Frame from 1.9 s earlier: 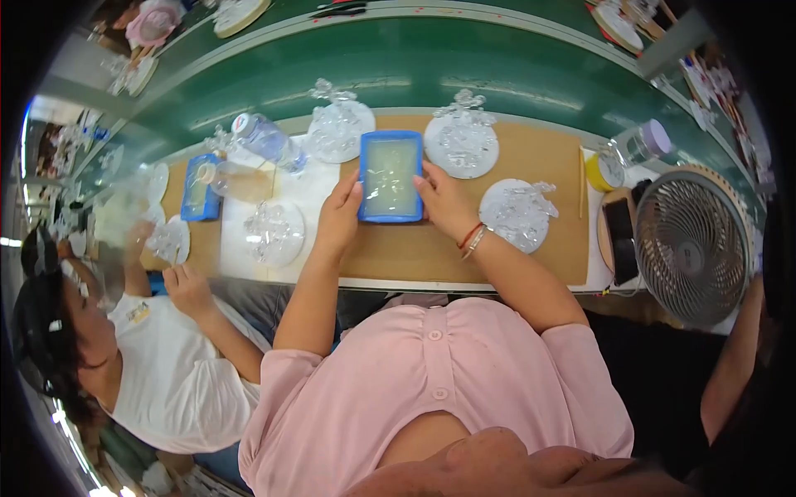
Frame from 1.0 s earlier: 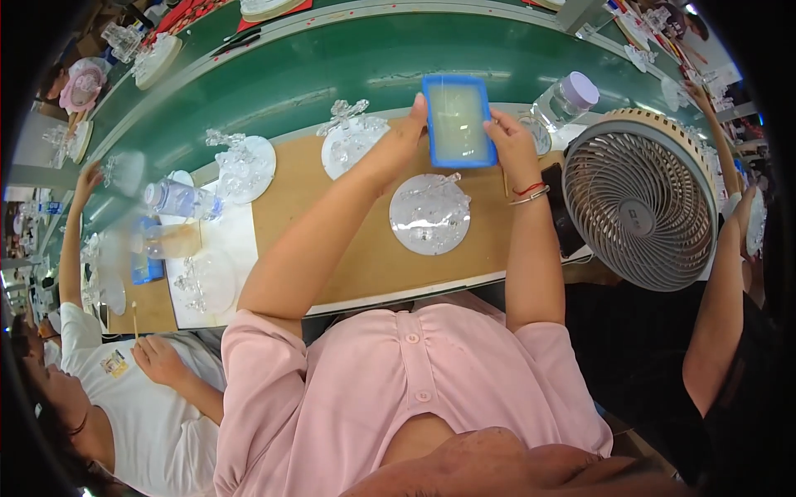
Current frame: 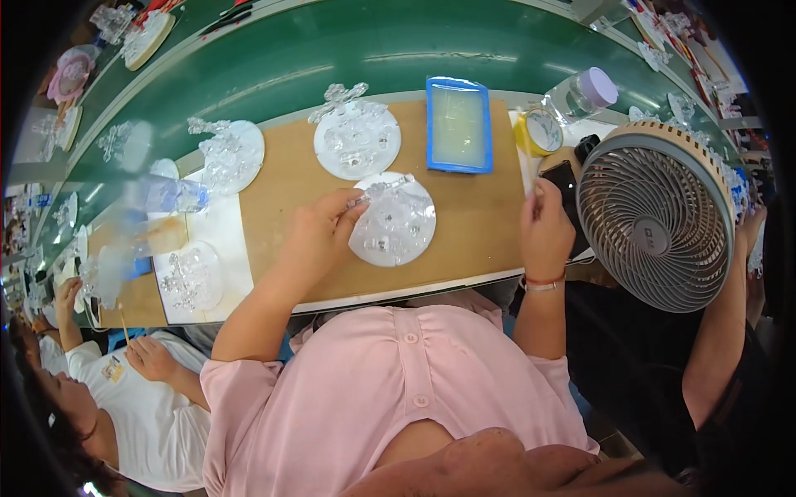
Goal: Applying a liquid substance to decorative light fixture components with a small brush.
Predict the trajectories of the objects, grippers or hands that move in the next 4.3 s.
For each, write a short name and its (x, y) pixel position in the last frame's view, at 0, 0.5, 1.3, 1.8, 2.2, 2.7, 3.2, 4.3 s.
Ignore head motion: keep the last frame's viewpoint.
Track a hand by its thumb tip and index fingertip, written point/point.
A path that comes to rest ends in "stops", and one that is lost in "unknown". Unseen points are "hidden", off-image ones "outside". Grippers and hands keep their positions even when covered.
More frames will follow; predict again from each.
small wooden brush: (529, 159) (520, 226) (473, 76) (450, 76) (488, 199) (518, 198) (457, 158) (441, 162)
clear ornament on round white base: (357, 138) (367, 133) (304, 160) stops
left hand: (367, 210)/(364, 196) (353, 98)/(341, 90) (376, 207)/(371, 186) (366, 188)/(364, 174) (264, 122)/(252, 98) (274, 45)/(256, 14) (349, 251)/(331, 212) (353, 216)/(344, 207)
right hand: (533, 193)/(539, 183) (565, 264)/(571, 251) (488, 107)/(479, 84) (468, 88)/(458, 82) (541, 248)/(535, 223) (559, 233)/(562, 219) (493, 165)/(496, 160) (484, 143)/(490, 145)

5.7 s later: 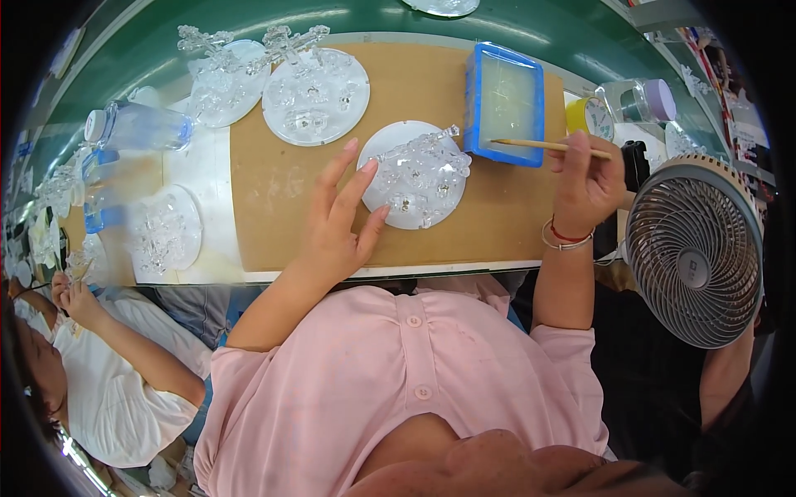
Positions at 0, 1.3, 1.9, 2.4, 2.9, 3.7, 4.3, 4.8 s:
small wooden brush: (549, 145) (571, 160) (514, 239) (473, 224) (486, 219) (537, 232) stops
left hand: (381, 205)/(374, 160) (357, 217)/(356, 191) (367, 170)/(375, 147) (374, 167)/(383, 148) (381, 172)/(383, 147) (439, 266)/(444, 223) (442, 249)/(441, 208) (444, 246)/(440, 206)
right hand: (574, 133)/(573, 140) (624, 171)/(610, 162) (546, 255)/(552, 244) (482, 225)/(490, 220) (497, 222)/(503, 220) (598, 242)/(582, 231) stops

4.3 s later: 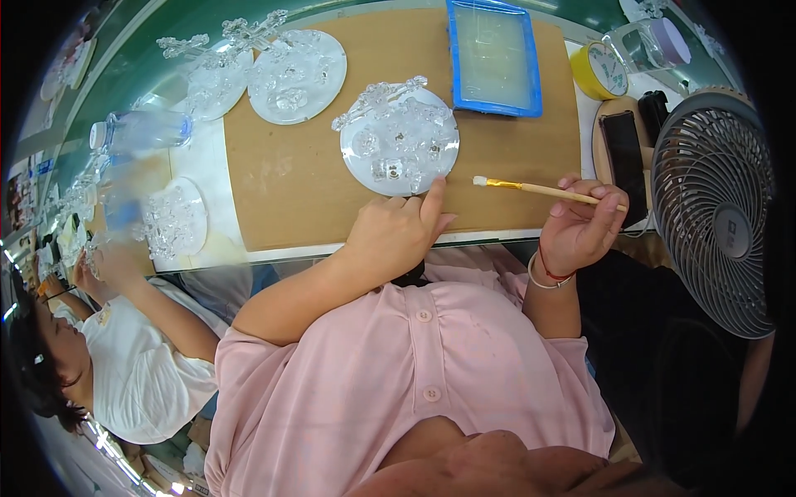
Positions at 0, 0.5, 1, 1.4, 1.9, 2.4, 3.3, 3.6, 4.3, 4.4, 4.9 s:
small wooden brush: (549, 191) (550, 188) (547, 186) (507, 188) (461, 184) (452, 178) (452, 168) (452, 176) (540, 98) (543, 96) (558, 143)
left hand: (447, 219)/(440, 174) (448, 216)/(439, 172) (456, 230)/(452, 193) (400, 240)/(407, 226) (357, 131)/(346, 105) (362, 131)/(358, 113) (370, 134)/(363, 117) (369, 132)/(364, 116) (350, 147)/(323, 143) (346, 147)/(318, 140) (331, 131)/(315, 124)
right hand: (621, 200)/(599, 190) (620, 198)/(598, 187) (619, 192)/(598, 182) (564, 192)/(551, 185) (476, 187)/(480, 183) (466, 185)/(471, 182) (472, 179)/(477, 168) (470, 188)/(477, 179) (567, 90)/(569, 91) (572, 87)/(573, 91) (636, 157)/(623, 153)

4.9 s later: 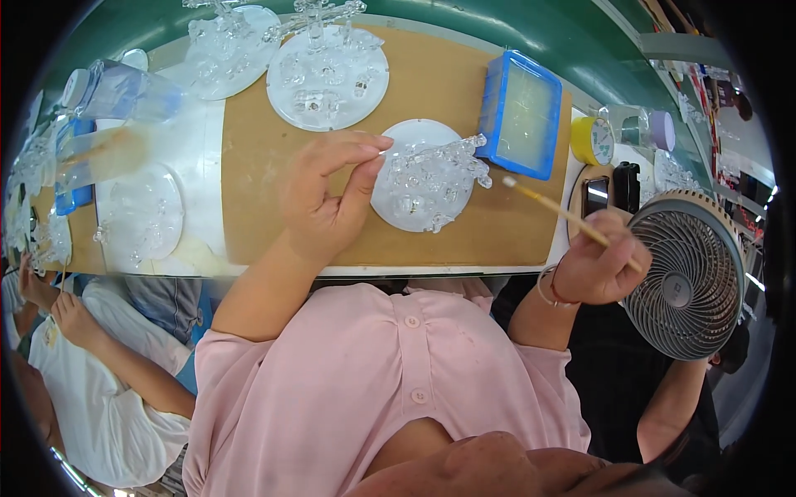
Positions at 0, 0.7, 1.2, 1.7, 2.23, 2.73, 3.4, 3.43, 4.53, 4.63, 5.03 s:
small wooden brush: (572, 219) (466, 208) (452, 208) (449, 205) (430, 211) (431, 172) (461, 187) (464, 186) (561, 168) (558, 164) (580, 192)
left hand: (381, 159)/(373, 151) (417, 170)/(406, 155) (412, 167)/(403, 155) (416, 166)/(413, 149) (415, 164)/(422, 146) (404, 162)/(414, 131) (400, 164)/(406, 133) (399, 164)/(407, 132) (394, 165)/(398, 124) (393, 168)/(396, 129) (387, 169)/(369, 150)
right hand: (629, 246)/(617, 236) (487, 206)/(491, 202) (454, 210)/(466, 209) (457, 196)/(457, 195) (425, 233)/(436, 226) (441, 178)/(449, 177) (459, 205)/(471, 192) (468, 210)/(480, 198) (582, 164)/(579, 166) (588, 160)/(584, 164) (636, 211)/(621, 206)

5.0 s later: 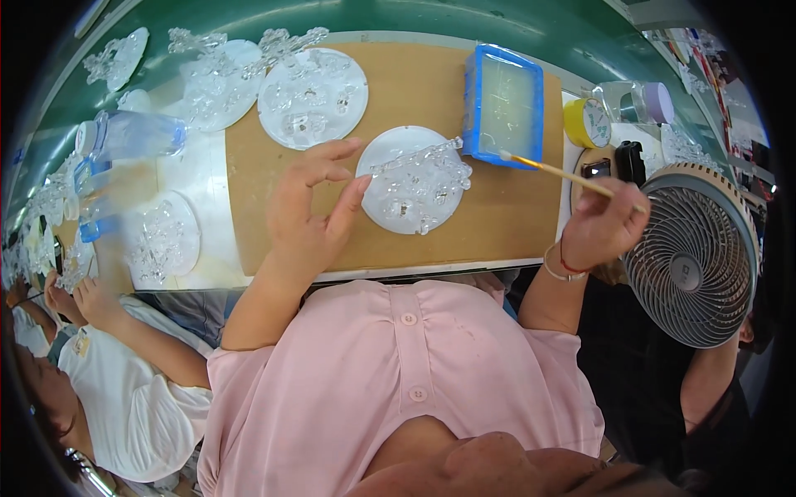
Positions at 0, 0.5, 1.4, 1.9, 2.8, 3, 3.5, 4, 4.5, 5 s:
small wooden brush: (571, 178) (453, 200) (430, 180) (434, 180) (487, 201) (490, 198) (499, 184) (502, 198) (554, 171) (546, 158)
clear ornament on round white base: (123, 60) (123, 60) (123, 60) (123, 60) (123, 60) (123, 60) (123, 60) outside (410, 6) (430, 67)
left hand: (370, 178)/(348, 163) (343, 169)/(343, 162) (387, 163)/(395, 158) (388, 165)/(397, 157) (381, 167)/(393, 159) (376, 166)/(391, 158) (387, 174)/(391, 160) outside outside (427, 39)/(413, 31)
right hand: (631, 192)/(616, 188) (461, 201)/(474, 201) (412, 177)/(427, 173) (441, 191)/(451, 183) (496, 205)/(503, 203) (493, 201)/(500, 199) (509, 185)/(513, 186) (512, 201)/(517, 199) (575, 181)/(575, 176) (563, 150)/(563, 150)

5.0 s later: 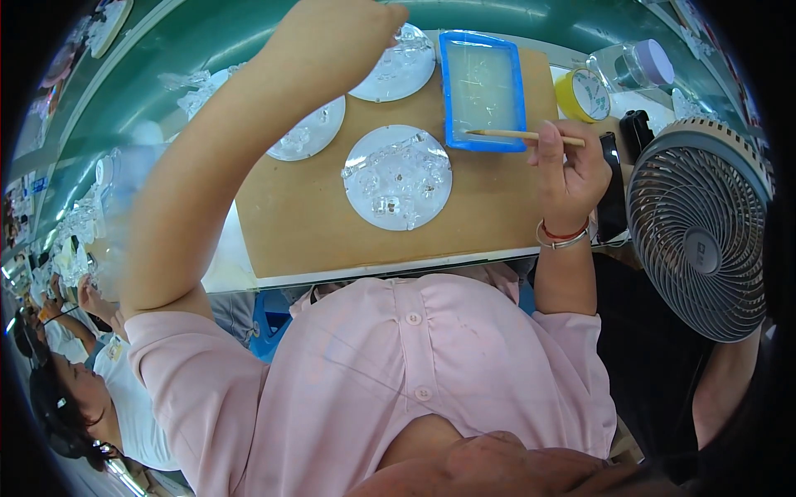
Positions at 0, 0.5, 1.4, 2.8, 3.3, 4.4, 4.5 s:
small wooden brush: (525, 135) (536, 168) (489, 162) (480, 210) (528, 207) (501, 196) (484, 201)
left hand: (381, 39)/(367, 34) (386, 148)/(389, 108) (360, 170)/(364, 156) (353, 168)/(351, 158) (348, 178)/(343, 171) (355, 190)/(343, 151) (353, 197)/(339, 160)
right hand: (541, 124)/(543, 124) (586, 165)/(578, 165) (509, 158)/(508, 155) (486, 215)/(494, 213) (552, 215)/(547, 213) (529, 193)/(530, 189) (506, 199)/(510, 195)

